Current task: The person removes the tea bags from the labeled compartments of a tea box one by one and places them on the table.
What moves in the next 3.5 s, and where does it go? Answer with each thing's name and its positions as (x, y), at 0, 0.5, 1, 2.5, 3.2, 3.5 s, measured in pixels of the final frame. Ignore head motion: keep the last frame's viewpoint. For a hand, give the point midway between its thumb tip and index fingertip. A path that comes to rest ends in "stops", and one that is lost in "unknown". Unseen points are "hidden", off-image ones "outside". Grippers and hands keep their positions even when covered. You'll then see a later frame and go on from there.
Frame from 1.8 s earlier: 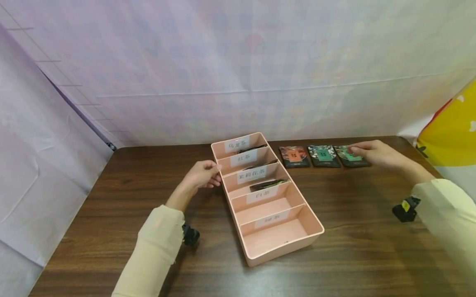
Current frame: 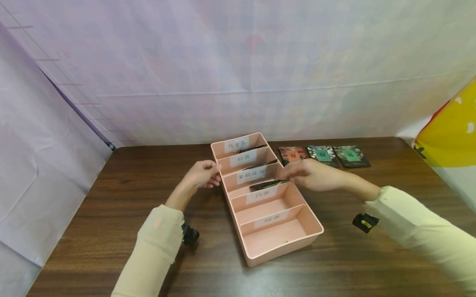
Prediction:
light green floral tea bag: (266, 185) (266, 184) (265, 185) (268, 176) (274, 161) hidden
right hand: (291, 177) (292, 179) (291, 179) (291, 170) (300, 154) unknown

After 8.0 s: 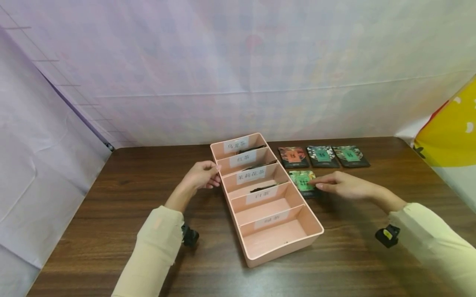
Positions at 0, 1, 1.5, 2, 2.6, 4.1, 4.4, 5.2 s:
light green floral tea bag: (264, 188) (264, 188) (264, 188) (264, 188) (264, 189) (272, 184) (272, 181) (281, 164)
right hand: (317, 183) (311, 172) (301, 176) (291, 183) (289, 186) (292, 179) (294, 175) (307, 158)

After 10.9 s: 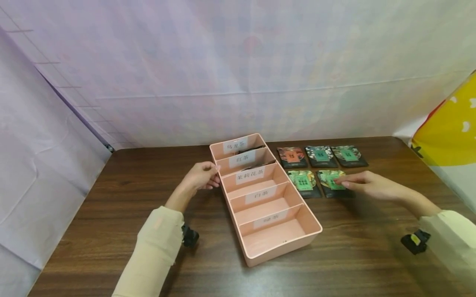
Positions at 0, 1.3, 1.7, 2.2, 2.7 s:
right hand: (342, 181) (301, 166) (290, 162) (280, 164) (279, 164)

